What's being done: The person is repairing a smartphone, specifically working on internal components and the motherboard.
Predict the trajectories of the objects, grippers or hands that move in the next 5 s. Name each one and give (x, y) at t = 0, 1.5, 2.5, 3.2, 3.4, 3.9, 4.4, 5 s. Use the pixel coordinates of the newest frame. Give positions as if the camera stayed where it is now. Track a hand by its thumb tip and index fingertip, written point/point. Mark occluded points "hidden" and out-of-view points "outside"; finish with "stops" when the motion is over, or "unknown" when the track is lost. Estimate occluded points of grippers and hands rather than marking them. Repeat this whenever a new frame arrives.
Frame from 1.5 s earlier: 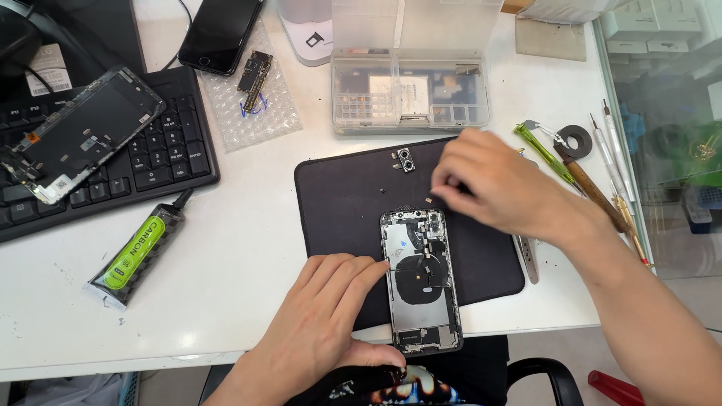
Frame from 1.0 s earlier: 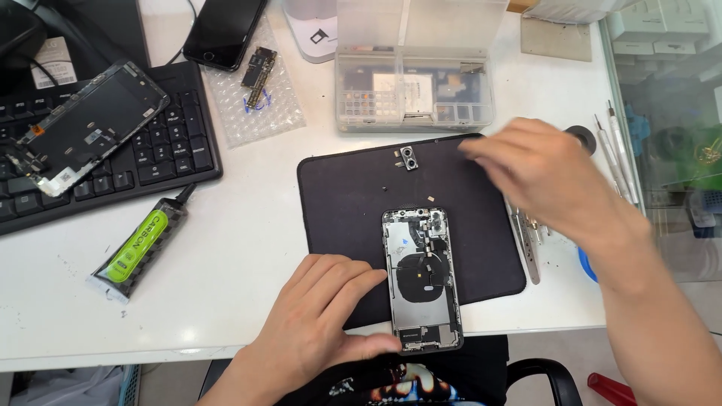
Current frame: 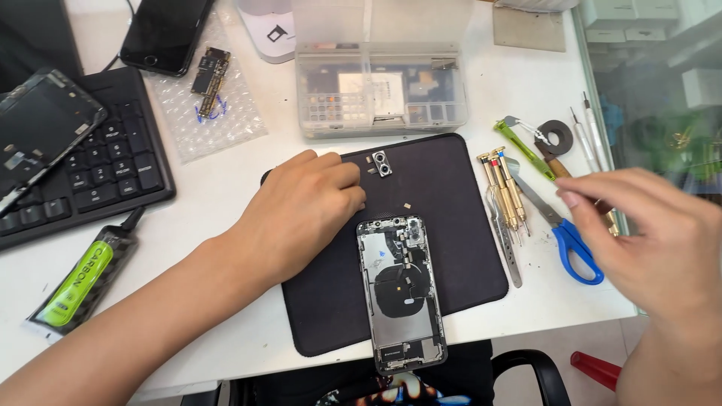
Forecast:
gold precision screwdriver with black collar: (496, 189) (496, 189) (494, 175) (533, 134) (448, 142) (430, 165) (465, 214) (461, 193)
perforated metal tweezers: (502, 233) (561, 174) hidden hidden hidden (528, 190) stops
left hand: (344, 212)/(346, 211) (347, 196)/(351, 196) (361, 235)/(362, 205) (349, 228)/(360, 212) (332, 209)/(342, 193) (348, 221)/(350, 211) (371, 262)/(378, 259) (358, 276)/(364, 253)
right hand: (570, 192)/(565, 173) (571, 194)/(579, 177) (504, 204)/(518, 192) (549, 133)/(533, 111) (430, 166)/(446, 123) (414, 181)/(453, 88) (437, 241)/(509, 146) (433, 207)/(500, 134)

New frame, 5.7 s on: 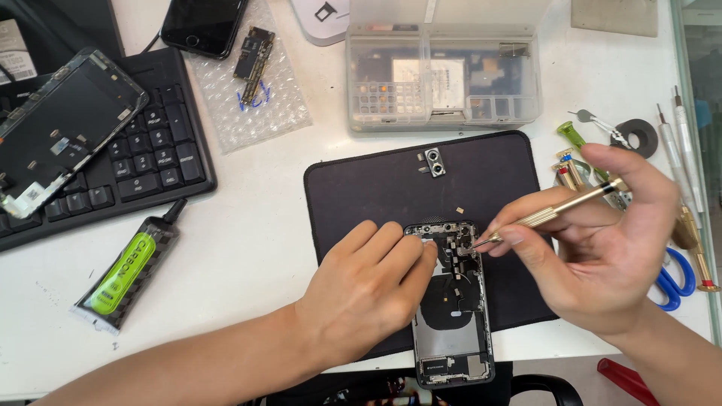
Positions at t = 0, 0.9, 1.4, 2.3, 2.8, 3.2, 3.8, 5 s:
gold precision screwdriver with black collar: (547, 214) (565, 203) (530, 210) (552, 203) (543, 204) (456, 274) (444, 273) (547, 318)
left hand: (408, 280)/(428, 244) (404, 277)/(410, 260) (398, 285)/(414, 256) (401, 276)/(401, 272) (390, 297)/(397, 278) (411, 311)/(394, 309) (405, 317)/(405, 308) (425, 330)/(422, 308)
right hand: (518, 226)/(589, 155) (530, 211)/(611, 145) (517, 234)/(510, 163) (552, 200)/(533, 135) (534, 216)/(514, 156) (432, 270)/(431, 252) (429, 264)/(426, 246) (471, 295)/(471, 271)

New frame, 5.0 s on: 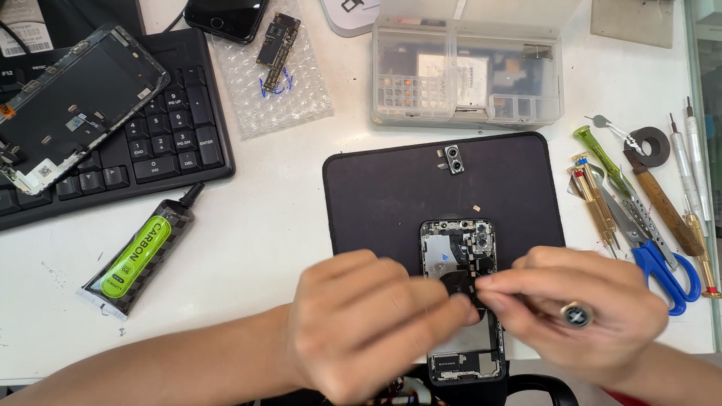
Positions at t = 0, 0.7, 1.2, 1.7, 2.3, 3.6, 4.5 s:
gold precision screwdriver with black collar: (570, 314) (465, 271) (463, 270) (473, 272) stops
left hand: (458, 321)/(459, 298) (434, 322)/(404, 314) (435, 321)/(401, 317) (434, 320)/(402, 313) (438, 323)/(404, 315) (441, 320)/(407, 312) (440, 321)/(411, 309)
right hand: (490, 288)/(493, 265) (434, 246)/(433, 233) (435, 248)/(430, 234) (441, 251)/(438, 235) stops

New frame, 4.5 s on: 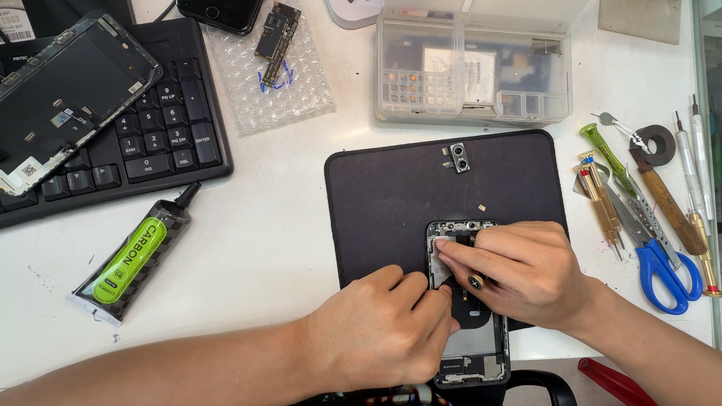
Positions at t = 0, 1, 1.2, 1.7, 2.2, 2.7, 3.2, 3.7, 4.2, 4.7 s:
gold precision screwdriver with black collar: (476, 281) (605, 220) (512, 189) (464, 187) (465, 188) (512, 182) (504, 187) (502, 187) (501, 190) (501, 193)
tiny dark screw: hidden hidden hidden (410, 227) (413, 227) (438, 230) (434, 233) stops
left hand: (447, 326)/(416, 313) (450, 331)/(420, 314) (445, 338)/(420, 315) (420, 376)/(420, 312) (447, 373)/(411, 321) (442, 254)/(436, 223) (433, 239)/(432, 227) stops
right hand: (447, 257)/(443, 244) (713, 163)/(551, 184) (568, 144)/(494, 167) (452, 209)/(479, 120) (453, 210)/(475, 125) (502, 197)/(546, 107) (492, 204)/(535, 117) (489, 205)/(529, 119) stops

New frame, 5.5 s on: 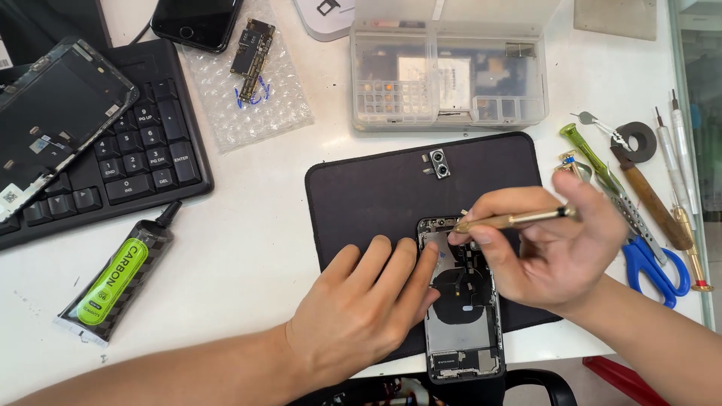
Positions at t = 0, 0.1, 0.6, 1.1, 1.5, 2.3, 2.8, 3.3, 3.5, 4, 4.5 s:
gold precision screwdriver with black collar: (508, 221) (498, 233) (480, 228) (479, 228) (476, 229) (438, 240) (442, 238) (441, 242) (438, 240) (442, 247) (436, 246)
left hand: (429, 297)/(428, 246) (429, 300)/(425, 246) (429, 300)/(423, 245) (430, 303)/(420, 252) (430, 304)/(418, 256) (428, 300)/(416, 249) stops
right hand: (487, 226)/(554, 169) (475, 234)/(533, 186) (460, 234)/(506, 191) (457, 236)/(502, 190) (453, 238)/(497, 193) (445, 254)/(451, 230) (443, 248)/(451, 216) (442, 243)/(447, 216) (431, 244)/(445, 213) (448, 245)/(450, 221) (441, 250)/(446, 227)

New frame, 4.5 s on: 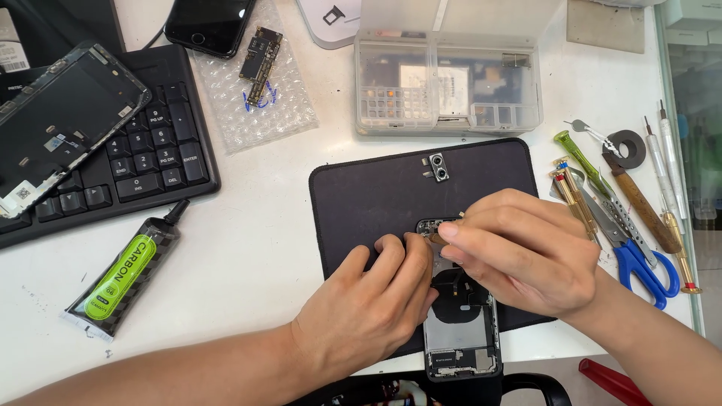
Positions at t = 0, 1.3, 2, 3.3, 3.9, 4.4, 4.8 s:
gold precision screwdriver with black collar: (440, 239) (444, 234) (439, 233) (532, 191) (485, 257) (488, 260) (504, 263)
left hand: (428, 295)/(414, 246) (428, 294)/(420, 245) (428, 295)/(418, 245) (425, 292)/(422, 229) stops
right hand: (444, 243)/(450, 219) (441, 238)/(451, 207) (435, 243)/(448, 212) (532, 211)/(512, 171) (487, 260)/(475, 232) (490, 262)/(477, 232) (504, 261)/(491, 232)

